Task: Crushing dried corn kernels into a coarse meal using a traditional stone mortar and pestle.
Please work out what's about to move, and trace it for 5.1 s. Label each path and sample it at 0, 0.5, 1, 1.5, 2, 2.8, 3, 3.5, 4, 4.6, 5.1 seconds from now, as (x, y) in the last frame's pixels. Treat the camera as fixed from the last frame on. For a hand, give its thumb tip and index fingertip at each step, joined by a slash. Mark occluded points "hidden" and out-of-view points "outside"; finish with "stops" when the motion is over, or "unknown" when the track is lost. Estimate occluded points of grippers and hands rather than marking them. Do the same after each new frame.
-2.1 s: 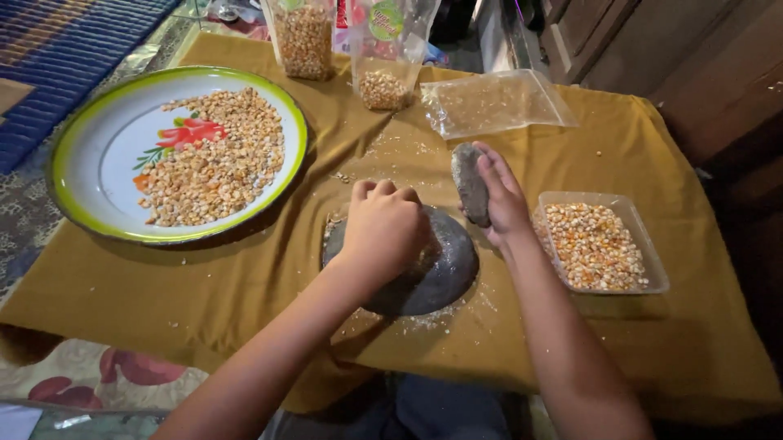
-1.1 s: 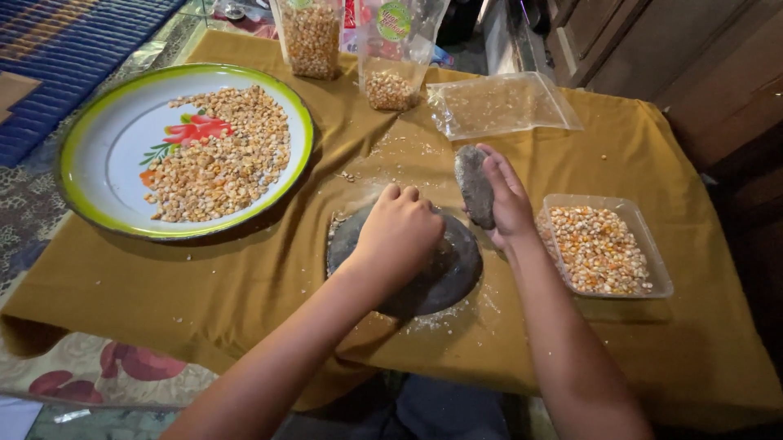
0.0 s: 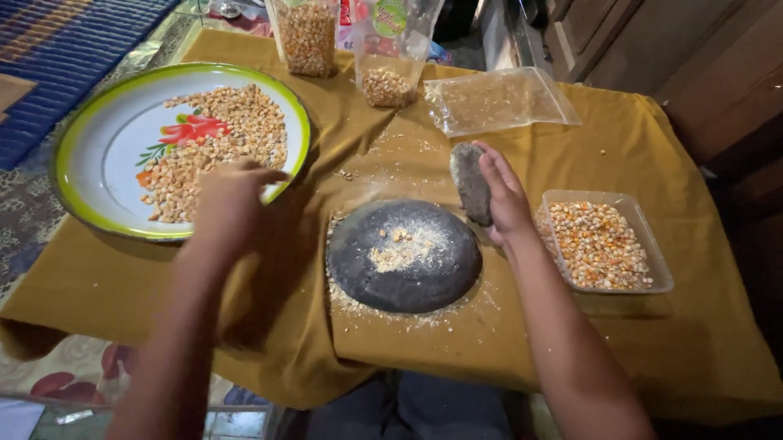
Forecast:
small gray pestle stone: (471, 185) (471, 185) (469, 185) (472, 190) (438, 205) (441, 201) (440, 205) (465, 184) (482, 184) (479, 186) (474, 187)
left hand: (284, 201)/(285, 182) (401, 242)/(401, 237) (416, 233)/(415, 230) (396, 195)/(397, 192) (364, 203)/(388, 197) (361, 201)/(385, 195) (362, 200)/(387, 196) (370, 205)/(389, 196) (424, 232)/(421, 226) (369, 209)/(364, 205) (152, 211)/(141, 210)
right hand: (488, 152)/(479, 141) (485, 155)/(476, 142) (491, 155)/(483, 144) (465, 167)/(471, 143) (421, 222)/(418, 188) (425, 214)/(422, 183) (426, 219)/(420, 187) (448, 185)/(448, 146) (497, 154)/(491, 143) (495, 156)/(488, 145) (488, 157)/(478, 146)

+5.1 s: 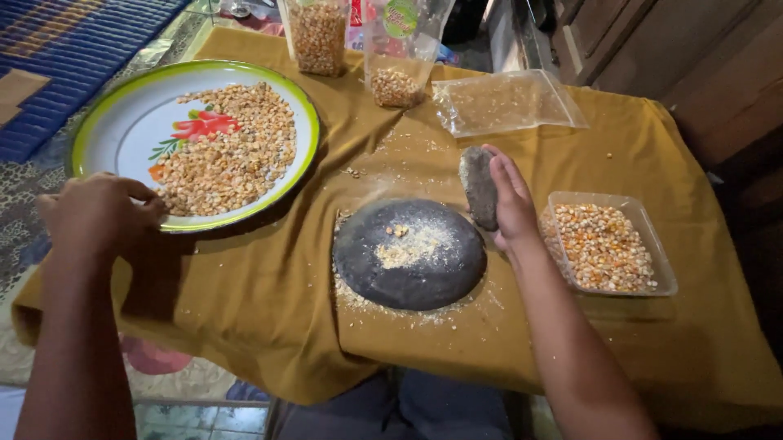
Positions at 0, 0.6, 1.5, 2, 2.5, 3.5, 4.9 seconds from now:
small gray pestle stone: (480, 188) (479, 189) (476, 191) (473, 194) (466, 207) (443, 213) (451, 198)
left hand: (162, 206)/(151, 205) (390, 233)/(399, 228) (437, 225)/(434, 224) (382, 201)/(398, 198) (368, 199)/(393, 197) stops
right hand: (494, 158)/(484, 147) (494, 158)/(484, 147) (492, 159)/(482, 149) (473, 168)/(475, 151) (451, 217)/(449, 181) (431, 228)/(424, 196) (434, 213)/(429, 173)

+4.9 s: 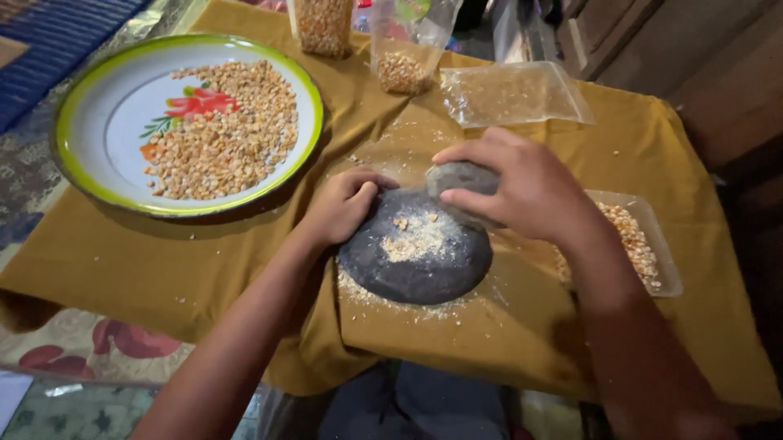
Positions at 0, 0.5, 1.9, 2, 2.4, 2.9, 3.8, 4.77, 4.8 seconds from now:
small gray pestle stone: (465, 189) (468, 189) (474, 174) (475, 175) (476, 175) (475, 175) (473, 173) (460, 213) (458, 211)
left hand: (374, 185)/(397, 185) (373, 186)/(398, 187) (431, 214)/(436, 207) (435, 217)/(440, 211) (327, 187)/(319, 174) (152, 173)/(159, 180) (411, 230)/(404, 226) (390, 191)/(402, 186) (390, 191)/(402, 186)
right hand: (446, 204)/(442, 163) (452, 204)/(445, 164) (470, 152)/(480, 131) (471, 150)/(480, 130) (471, 151)/(482, 132) (475, 151)/(479, 134) (470, 153)/(482, 131) (441, 224)/(437, 184) (440, 224)/(436, 184)

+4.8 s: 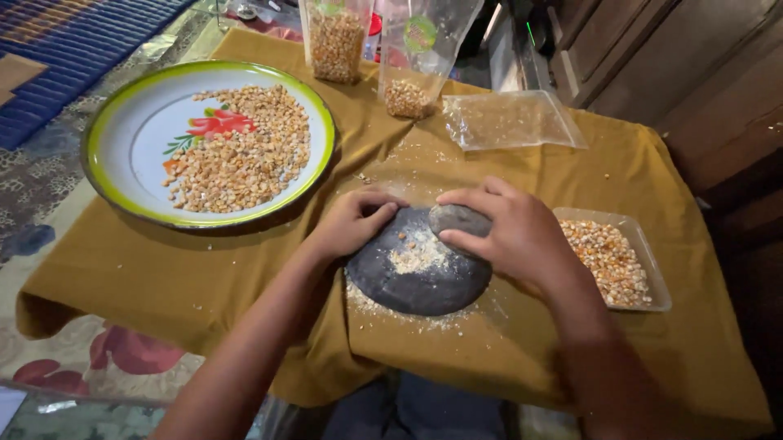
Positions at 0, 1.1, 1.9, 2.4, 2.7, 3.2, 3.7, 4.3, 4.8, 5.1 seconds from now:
small gray pestle stone: (461, 226) (457, 213) (444, 223) (451, 222) (453, 226) (475, 214) (475, 196) stops
left hand: (397, 207)/(408, 203) (395, 208)/(406, 203) (396, 210)/(407, 202) (393, 212)/(406, 205) (393, 212)/(406, 204) (392, 211)/(405, 203) (421, 233)/(419, 229) (426, 246)/(422, 240) (270, 179)/(258, 171) (171, 180)/(155, 179)
right hand: (444, 239)/(440, 201) (444, 223)/(439, 189) (433, 236)/(431, 207) (436, 235)/(433, 202) (437, 240)/(437, 208) (460, 204)/(453, 182) (491, 166)/(480, 162) (496, 169)/(484, 162) (495, 167)/(485, 160) (490, 171)/(477, 163)

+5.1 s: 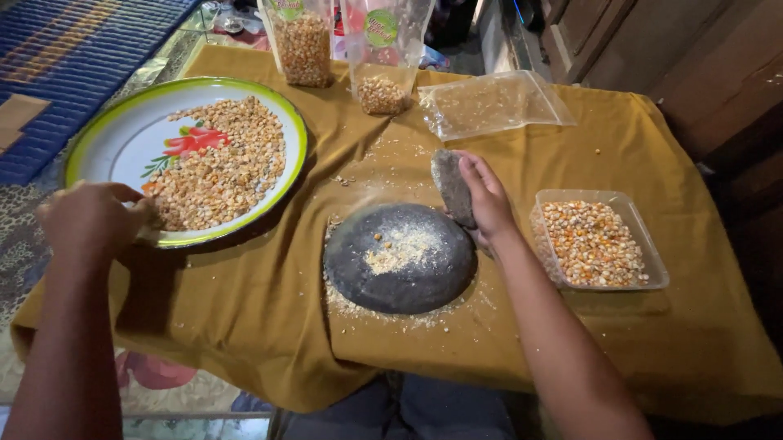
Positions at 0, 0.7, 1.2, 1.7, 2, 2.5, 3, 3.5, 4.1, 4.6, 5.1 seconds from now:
small gray pestle stone: (454, 188) (452, 189) (452, 188) (455, 197) (419, 206) (406, 210) (424, 212) (429, 210) (410, 214) (404, 218) (400, 215)
left hand: (153, 201)/(139, 202) (367, 250)/(373, 237) (399, 237)/(399, 229) (354, 218)/(369, 204) (353, 217)/(368, 204) (352, 219)/(368, 206) (386, 252)/(384, 250) (394, 232)/(392, 224) (350, 216)/(371, 206) stops
right hand: (463, 161)/(452, 154) (465, 159)/(456, 154) (470, 158)/(463, 153) (431, 195)/(443, 156) (403, 220)/(401, 184) (395, 220)/(389, 187) (410, 224)/(409, 188) (417, 219)/(419, 185) (398, 223)/(395, 192) (396, 229)/(392, 199) (393, 226)/(390, 195)

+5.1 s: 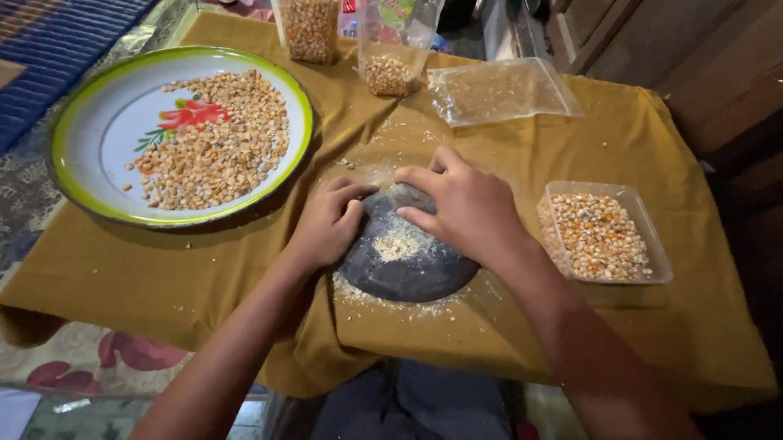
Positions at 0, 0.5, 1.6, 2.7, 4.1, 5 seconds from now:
small gray pestle stone: (414, 203) (411, 202) (465, 175) stops
left hand: (356, 203)/(379, 192) (357, 204)/(379, 192) (389, 222)/(401, 209) (404, 220)/(397, 221) (215, 200)/(232, 173) (400, 259)/(401, 251)
right hand: (406, 214)/(403, 182) (404, 215)/(398, 182) (463, 150)/(463, 136) (467, 149)/(463, 139) stops

